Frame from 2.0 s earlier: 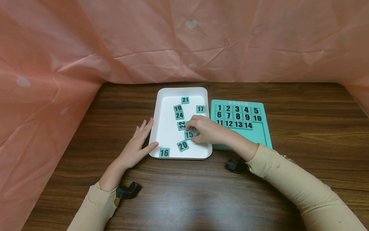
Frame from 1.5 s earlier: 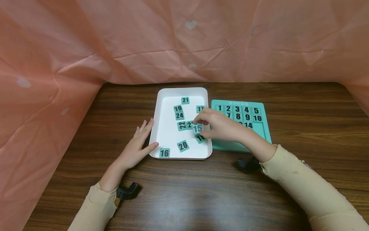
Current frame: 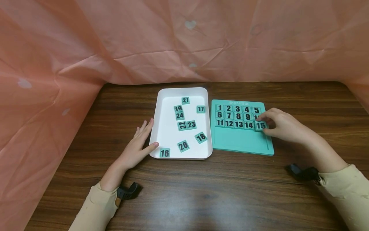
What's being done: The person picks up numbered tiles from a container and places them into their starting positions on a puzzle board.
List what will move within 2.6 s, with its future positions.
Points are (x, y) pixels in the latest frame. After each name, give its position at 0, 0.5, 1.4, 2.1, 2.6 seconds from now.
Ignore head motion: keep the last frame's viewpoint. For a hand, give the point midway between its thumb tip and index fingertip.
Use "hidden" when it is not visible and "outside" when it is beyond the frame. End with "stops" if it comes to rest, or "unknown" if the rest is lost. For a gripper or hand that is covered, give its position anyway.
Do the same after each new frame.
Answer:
right hand: (264, 126) (264, 126) (262, 126) (250, 124) unknown

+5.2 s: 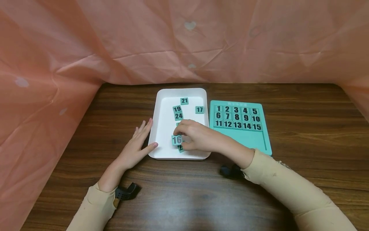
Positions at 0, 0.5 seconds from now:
teal number 16 tile: (177, 140) (202, 126)
right hand: (182, 140) (206, 128)

